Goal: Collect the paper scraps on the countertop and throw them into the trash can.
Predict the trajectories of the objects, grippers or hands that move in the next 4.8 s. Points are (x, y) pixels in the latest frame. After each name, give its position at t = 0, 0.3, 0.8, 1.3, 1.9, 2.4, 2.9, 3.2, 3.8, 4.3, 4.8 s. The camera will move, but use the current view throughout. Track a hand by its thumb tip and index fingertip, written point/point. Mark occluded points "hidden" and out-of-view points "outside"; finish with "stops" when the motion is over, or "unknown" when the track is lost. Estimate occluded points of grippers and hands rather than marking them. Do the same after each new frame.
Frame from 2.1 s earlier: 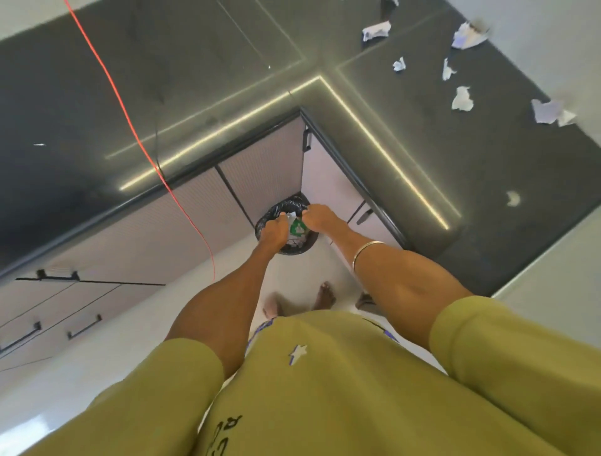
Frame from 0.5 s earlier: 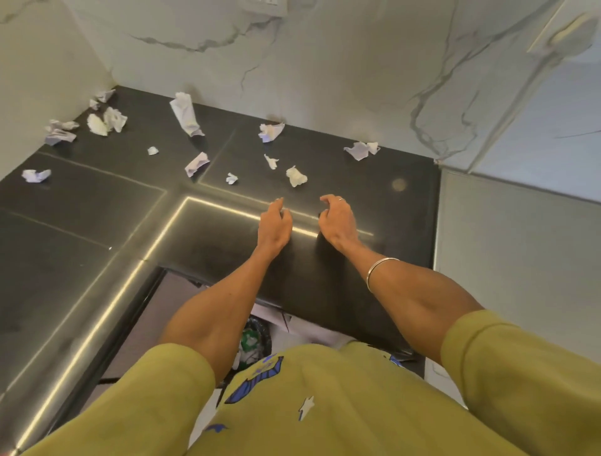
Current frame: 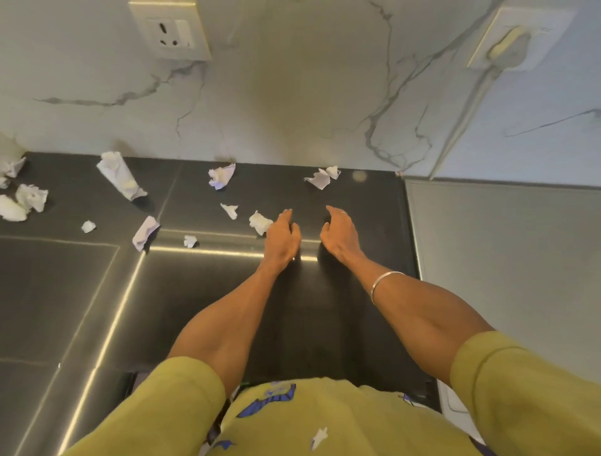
crumpled lavender-white paper: (322, 178) (322, 178) (327, 175) (327, 203) (303, 208) (242, 213) (216, 255) (211, 257) (211, 265) (176, 269) (177, 270)
crumpled cream paper scrap: (260, 223) (260, 223) (260, 223) (260, 223) (260, 223) (260, 226) (262, 230) (242, 232) (221, 249) hidden hidden
left hand: (293, 226)/(290, 212) (301, 209)/(303, 201) (314, 195)/(321, 166) (319, 211)/(328, 194) (299, 206)/(308, 210) (228, 198)/(242, 205) (203, 241)/(219, 239) (201, 242)/(212, 238) (197, 243)/(213, 242) (171, 251)/(176, 251) (169, 251)/(177, 251)
right hand: (329, 226)/(331, 206) (337, 208)/(341, 187) (332, 193)/(336, 167) (331, 203)/(335, 197) (301, 210)/(304, 207) (255, 205)/(251, 194) (255, 242)/(246, 226) (227, 242)/(226, 235) (213, 253)/(201, 254) (210, 249)/(193, 236) (204, 252)/(194, 250)

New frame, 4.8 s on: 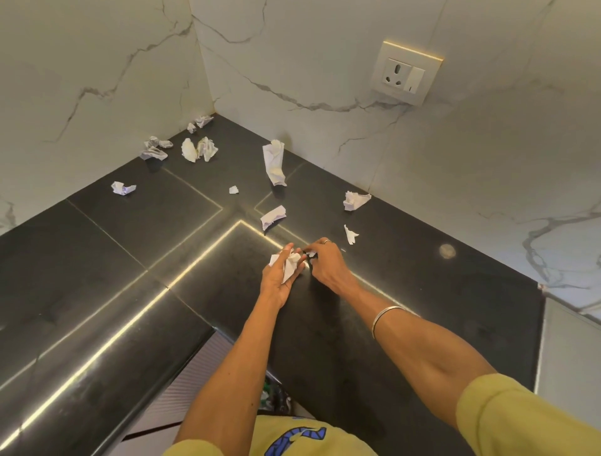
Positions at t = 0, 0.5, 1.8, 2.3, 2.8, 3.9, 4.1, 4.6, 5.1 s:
crumpled lavender-white paper: (288, 266) (291, 263) (312, 249) (315, 248) (315, 258) (315, 239) (315, 233) (315, 235) (316, 240)
small crumpled white scrap: (310, 254) (299, 261) hidden hidden hidden hidden hidden hidden hidden
thin torn white scrap: (350, 234) (350, 234) (350, 235) (343, 241) (318, 246) hidden hidden hidden hidden
crumpled pinkish paper scrap: (355, 200) (355, 200) (355, 200) (355, 200) (355, 200) (355, 200) (355, 200) (355, 206) (336, 215)
left hand: (294, 248)/(296, 250) (285, 248)/(288, 250) (310, 228)/(312, 234) (313, 227)/(318, 234) (313, 236)/(326, 238) (318, 222)/(323, 222) (319, 216)/(323, 217) (322, 218)/(327, 219) (323, 223)/(327, 223)
right hand: (316, 262)/(306, 255) (304, 261)/(304, 256) (349, 246)/(351, 228) (348, 247)/(345, 241) (321, 248)/(321, 242) (353, 223)/(352, 207) (352, 221)/(354, 197) (352, 219)/(349, 215) (337, 219)/(338, 208)

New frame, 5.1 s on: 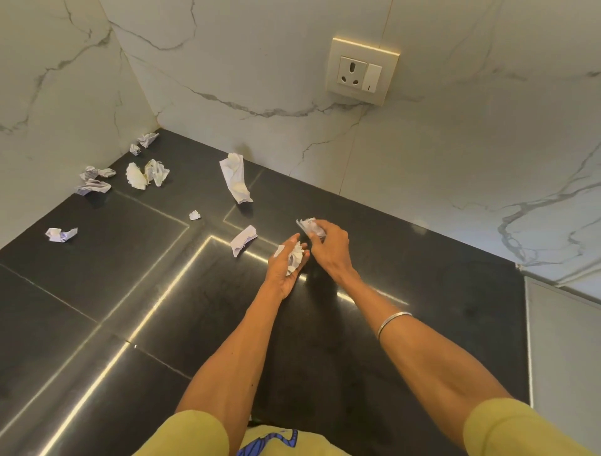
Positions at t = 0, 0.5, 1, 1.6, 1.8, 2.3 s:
crumpled lavender-white paper: (294, 260) (275, 282) (244, 301) (217, 296) stops
crumpled pinkish paper scrap: (311, 228) (279, 263) (247, 279) (222, 279) stops
folded pinkish paper strip: (243, 240) (243, 240) (243, 240) (239, 243) (241, 242) (246, 252)
left hand: (298, 240)/(302, 238) (268, 257)/(285, 257) (247, 272)/(252, 274) (220, 269)/(219, 263) (221, 269)/(220, 264) (214, 265)/(221, 265)
right hand: (313, 234)/(311, 222) (286, 275)/(279, 263) (249, 284)/(243, 286) (253, 264)/(236, 234) (251, 260)/(232, 233) (253, 260)/(250, 256)

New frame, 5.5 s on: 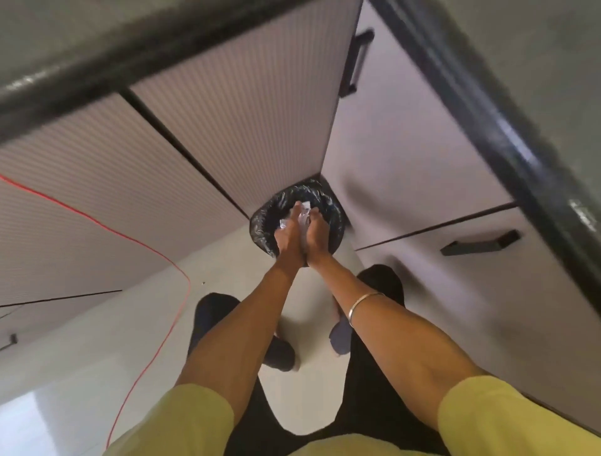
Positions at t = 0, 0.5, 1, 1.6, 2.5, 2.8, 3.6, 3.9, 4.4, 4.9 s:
left hand: (300, 205)/(302, 225) (287, 215)/(295, 223) (274, 231)/(273, 245) (267, 265)/(247, 243) outside outside outside outside outside outside
right hand: (308, 213)/(296, 224) (327, 224)/(308, 227) (332, 236)/(340, 228) (322, 258)/(342, 216) outside outside outside outside outside outside

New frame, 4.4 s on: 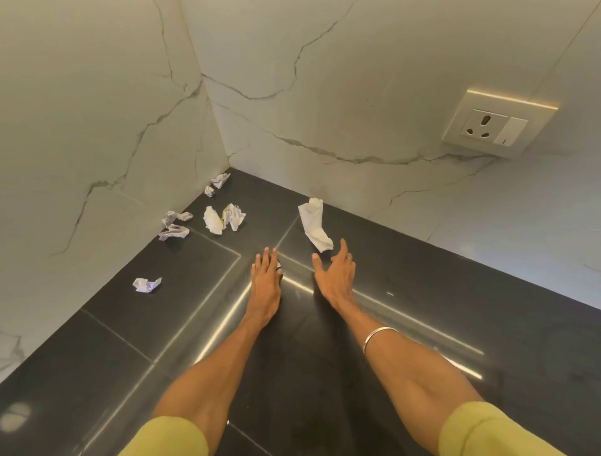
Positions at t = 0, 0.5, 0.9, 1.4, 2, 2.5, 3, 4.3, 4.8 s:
tiny white paper scrap: (278, 265) (265, 278) (253, 295) hidden hidden hidden hidden hidden hidden
long white paper piece: (315, 225) (316, 227) (301, 254) (278, 297) (191, 341) (139, 347) (146, 358) (138, 373) (157, 325)
purple-marked paper scrap: (146, 284) (146, 284) (146, 284) (146, 284) (146, 284) (146, 284) (154, 295) (143, 351) hidden
left hand: (276, 269)/(272, 250) (259, 283)/(269, 274) (252, 295)/(260, 287) (276, 277)/(287, 288) (182, 327)/(186, 325) (131, 331)/(134, 338) (136, 349)/(133, 339) (123, 367)/(134, 346) (149, 317)/(149, 309)
right hand: (315, 256)/(344, 242) (315, 255)/(319, 247) (328, 268)/(318, 265) (289, 298)/(284, 303) (205, 309)/(196, 309) (172, 308)/(153, 290) (160, 301)/(144, 293) (135, 357)/(134, 349) (153, 315)/(144, 310)

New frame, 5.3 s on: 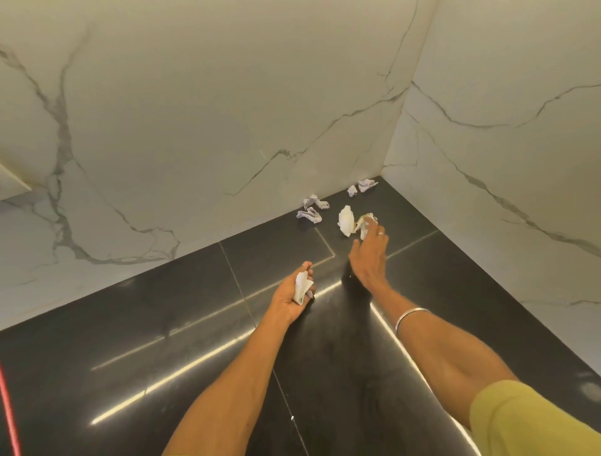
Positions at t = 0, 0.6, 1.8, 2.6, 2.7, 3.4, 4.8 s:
long white paper piece: (302, 287) (303, 300) (286, 326) (285, 319) (286, 318) (262, 313) (250, 306)
crumpled yellowish paper wad: (366, 224) (358, 243) (331, 276) (330, 276) (328, 284) (272, 320) hidden
left hand: (309, 268)/(314, 269) (311, 276)/(316, 278) (291, 301)/(302, 303) (292, 297)/(296, 295) (290, 297)/(294, 294) (259, 295)/(263, 291) (261, 281)/(264, 287)
right hand: (361, 244)/(365, 221) (362, 252)/(359, 246) (295, 300)/(288, 299) (333, 284)/(324, 271) (332, 287)/(324, 282) (280, 323)/(276, 312) (341, 237)/(345, 218)

